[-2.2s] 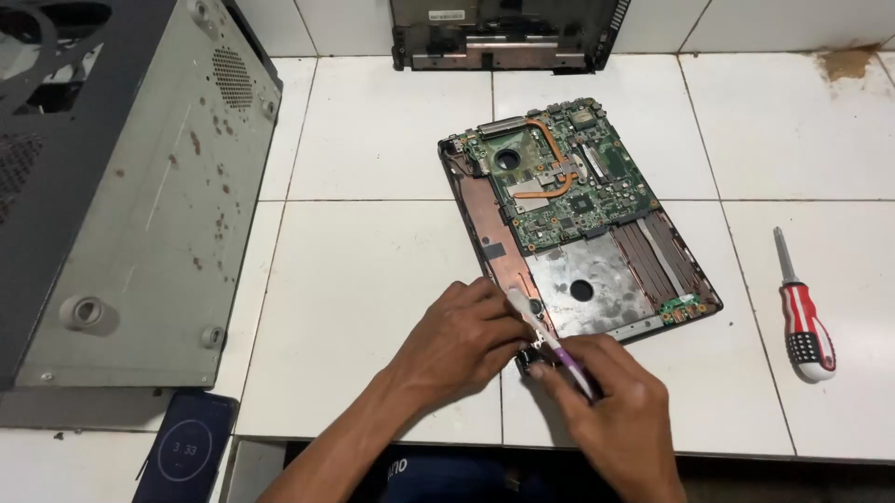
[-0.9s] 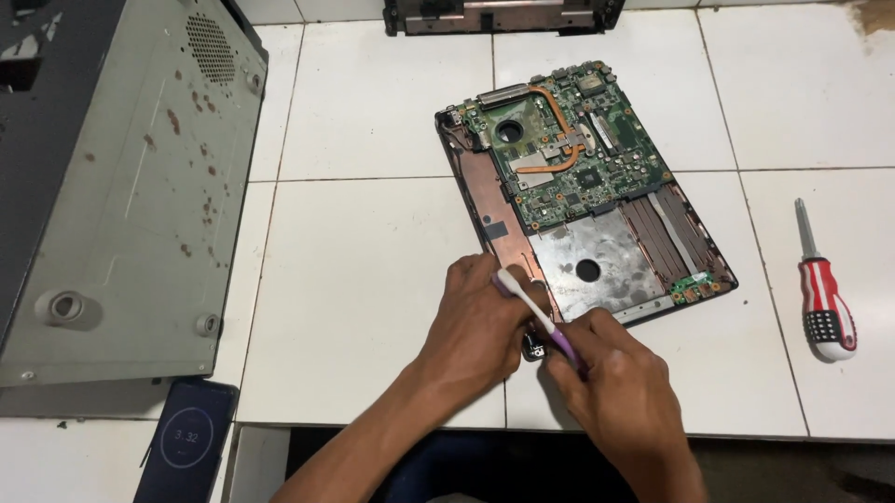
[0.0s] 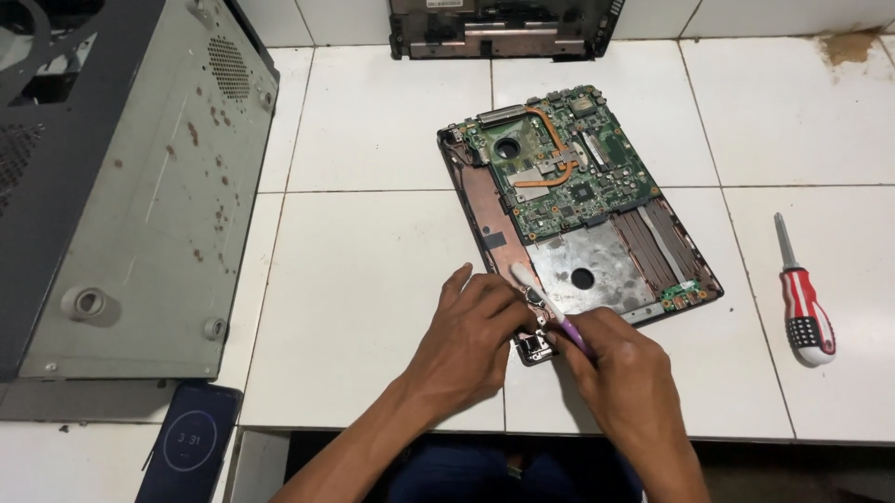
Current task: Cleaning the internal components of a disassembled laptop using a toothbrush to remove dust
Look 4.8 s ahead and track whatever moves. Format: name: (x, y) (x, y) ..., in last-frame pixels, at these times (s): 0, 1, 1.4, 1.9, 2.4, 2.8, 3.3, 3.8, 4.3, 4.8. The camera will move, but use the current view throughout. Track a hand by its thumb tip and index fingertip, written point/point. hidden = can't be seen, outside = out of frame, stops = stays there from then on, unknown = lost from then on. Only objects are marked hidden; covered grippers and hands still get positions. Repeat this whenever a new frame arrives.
purple and white toothbrush: (554, 313) (525, 312) (524, 307) (558, 304) (636, 302) (638, 313) (659, 305) (649, 296) (641, 290) (562, 325)
thin black cable: (473, 229) (473, 229) (473, 229) (473, 229) (473, 229) (473, 229) (473, 229) (477, 232) (472, 235) (452, 244)
left hand: (499, 336)/(530, 324) (482, 345)/(528, 339) (476, 345)/(529, 336) (525, 339)/(531, 323) (549, 322)/(549, 307) (565, 294)/(572, 303) (560, 285)/(565, 288) (546, 272)/(556, 266) (522, 310)/(511, 312) (514, 313)/(521, 312)
right hand: (557, 340)/(561, 329) (547, 335)/(556, 335) (542, 334)/(543, 321) (562, 326)/(565, 329) (597, 323)/(595, 315) (609, 319)/(603, 319) (626, 315)/(619, 283) (662, 305)/(627, 272) (644, 308)/(617, 265) (553, 337)/(555, 328)

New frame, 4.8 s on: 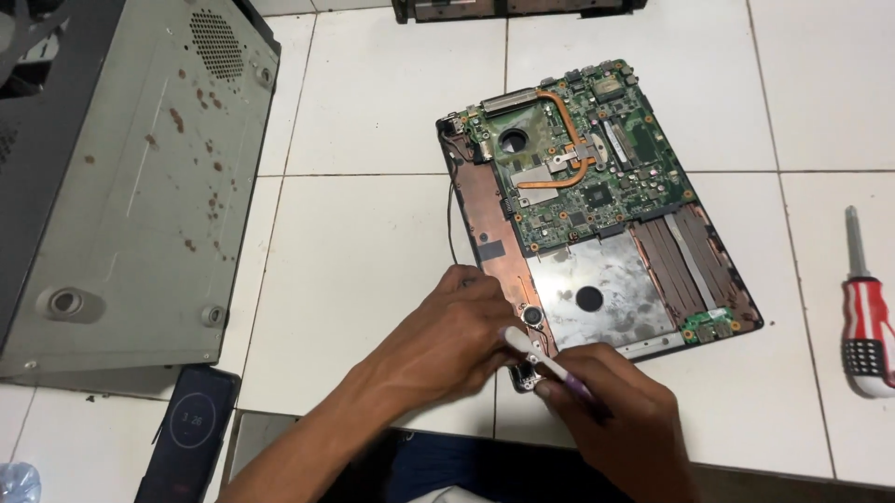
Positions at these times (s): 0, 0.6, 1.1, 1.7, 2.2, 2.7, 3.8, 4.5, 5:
purple and white toothbrush: (557, 370) (548, 359) (548, 353) (540, 353) (569, 347) (602, 336) (605, 335) (613, 354) (622, 345)
thin black cable: (453, 251) (456, 245) (452, 245) (448, 257) (458, 226) (493, 233) (504, 236) (505, 241) (516, 245)
left hand: (506, 351)/(512, 352) (508, 358)/(507, 362) (507, 359)/(504, 363) (496, 364)/(508, 361) (500, 292)/(488, 274) (540, 301)/(534, 299) (546, 319)/(551, 299) (550, 324)/(551, 318) (509, 292)/(509, 295)
right hand: (544, 384)/(549, 372) (543, 392)/(547, 380) (548, 380)/(555, 376) (537, 381)/(551, 387) (557, 375)/(577, 388) (566, 366)/(598, 334) (592, 358)/(589, 353) (585, 368)/(603, 390) (602, 357)/(624, 394)

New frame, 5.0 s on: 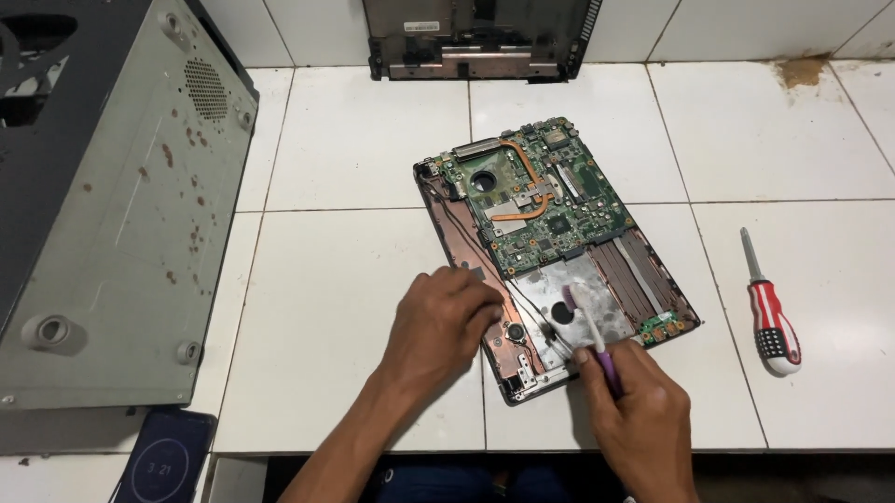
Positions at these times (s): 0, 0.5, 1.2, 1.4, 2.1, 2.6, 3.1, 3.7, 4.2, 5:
purple and white toothbrush: (598, 345) (590, 350) (578, 340) (578, 336) (519, 311) (514, 319) (526, 326) (539, 322) stops
thin black cable: (492, 271) (490, 271) (473, 277) (461, 274) (400, 263) (397, 277) (407, 275) (414, 275) stops
left hand: (499, 306)/(499, 308) (506, 341)/(514, 325) (504, 349)/(509, 346) (522, 339)/(525, 313) (463, 296)/(463, 294) (471, 328)/(475, 324) (490, 330)/(481, 329) (502, 334)/(513, 328) (492, 323)/(505, 319) (464, 325)/(473, 302)
right hand: (583, 357)/(605, 389) (574, 366)/(597, 397) (568, 359)/(583, 372) (564, 354)/(571, 349) (504, 342)/(529, 327) (506, 363)/(523, 347) (510, 360)/(527, 346) (516, 355)/(535, 348) (512, 342)/(536, 331) (520, 349)/(533, 335)

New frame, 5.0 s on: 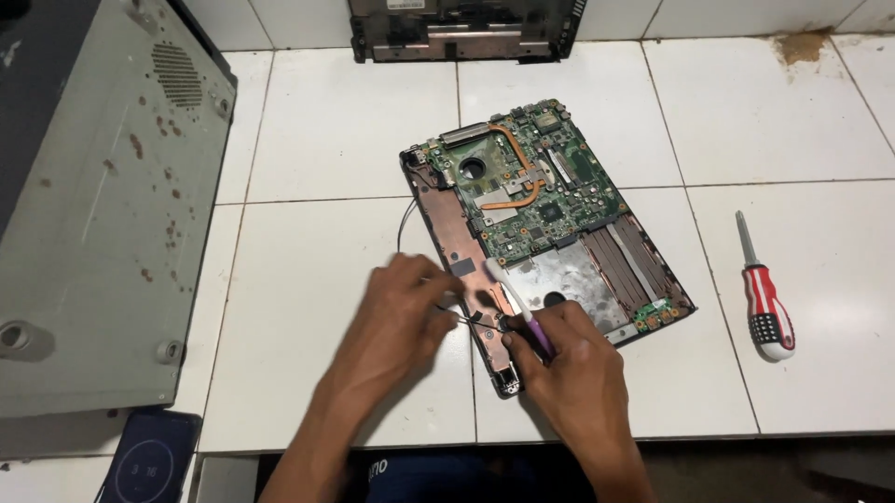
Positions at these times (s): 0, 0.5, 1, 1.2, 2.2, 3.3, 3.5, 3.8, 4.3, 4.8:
purple and white toothbrush: (526, 313) (522, 316) (522, 318) (522, 317) (524, 313) (521, 308) (510, 301) (527, 303) (528, 311) (534, 303)
thin black cable: (406, 271) (413, 282) (444, 252) (448, 253) (435, 265) (459, 257) stops
left hand: (454, 319)/(463, 294) (420, 308)/(424, 290) (469, 300)/(478, 302) (485, 314)/(489, 305) (489, 321)/(492, 300) (481, 332)/(495, 314) (486, 332)/(490, 311) (479, 338)/(494, 314) (475, 328)/(477, 295) (481, 320)/(477, 287)
right hand: (512, 341)/(525, 326) (513, 337)/(530, 338) (513, 338)/(533, 345) (515, 336)/(533, 344) (513, 337)/(533, 344) (516, 340)/(530, 324) (510, 344)/(519, 319) (513, 343)/(540, 333) (514, 341)/(533, 336) (508, 339)/(528, 333)

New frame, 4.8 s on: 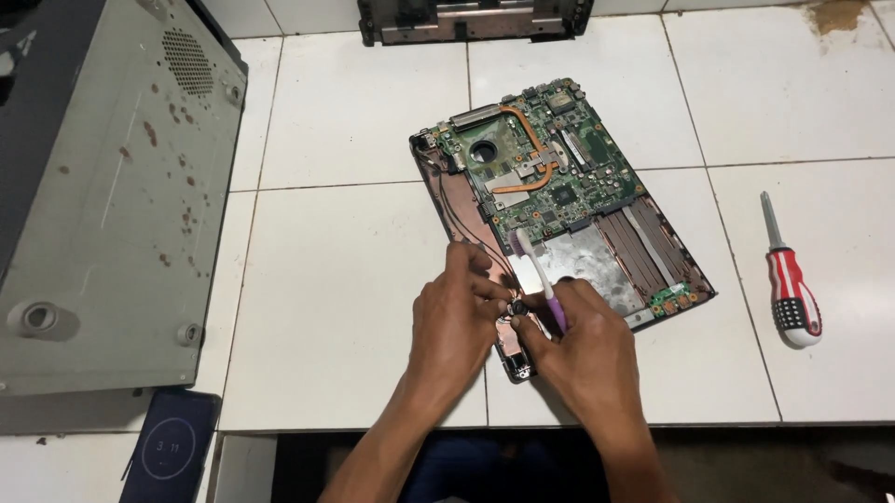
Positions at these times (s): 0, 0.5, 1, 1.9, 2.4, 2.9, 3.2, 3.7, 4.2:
purple and white toothbrush: (545, 286) (538, 298) (527, 293) (614, 329) (513, 334) (599, 311) (587, 324) (597, 338) (564, 328)
thin black cable: (468, 233) (459, 229) (458, 233) (436, 261) (451, 235) (466, 237) (484, 244) (485, 250) (472, 243)
left hand: (491, 304)/(487, 270) (486, 289)/(502, 258) (488, 289)/(492, 283) (467, 309)/(474, 285) (485, 299)/(495, 299) (520, 295)/(519, 291) (544, 317)/(554, 316) (536, 325)/(549, 323) (521, 320)/(533, 318)
right hand: (519, 322)/(539, 317) (524, 323)/(543, 325) (519, 315)/(539, 320) (625, 362)/(620, 323) (516, 354)/(509, 297) (564, 334)/(566, 323) (572, 336)/(585, 365) (567, 345)/(576, 363) (554, 355)/(563, 379)

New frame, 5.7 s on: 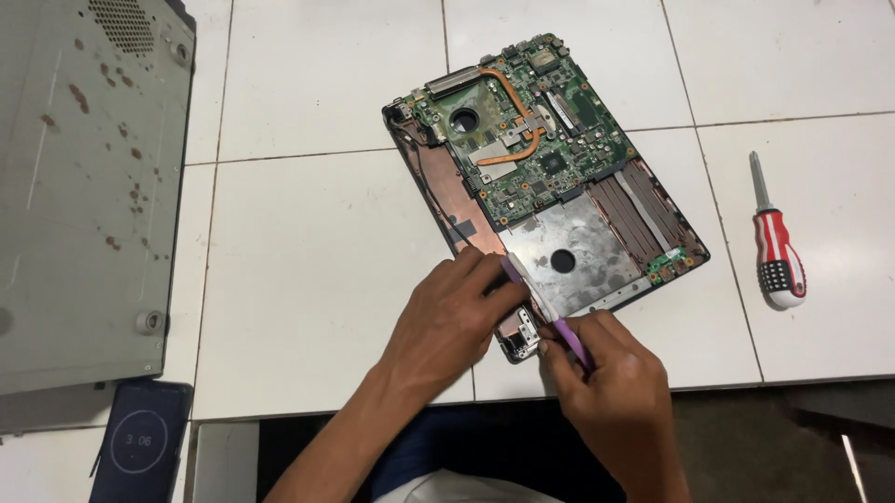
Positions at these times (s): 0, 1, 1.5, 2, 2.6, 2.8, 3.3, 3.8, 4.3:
purple and white toothbrush: (548, 313) (551, 325) (544, 322) (547, 311) (553, 302) (550, 300) (550, 295) (542, 288) (545, 289)
left hand: (487, 297)/(518, 291) (499, 312)/(523, 311) (505, 320)/(522, 318) (498, 298)/(519, 302) (506, 287)/(517, 297) (505, 291)/(522, 298) (508, 293)/(519, 296) (508, 313)/(525, 301) (513, 310)/(534, 298)
right hand: (553, 346)/(556, 344) (554, 363)/(553, 338) (550, 344)/(556, 333) (548, 343)/(557, 336) (546, 331)/(545, 322) (547, 328)/(545, 322) (547, 325)/(554, 320) (552, 325)/(556, 322) (546, 326)/(543, 318)

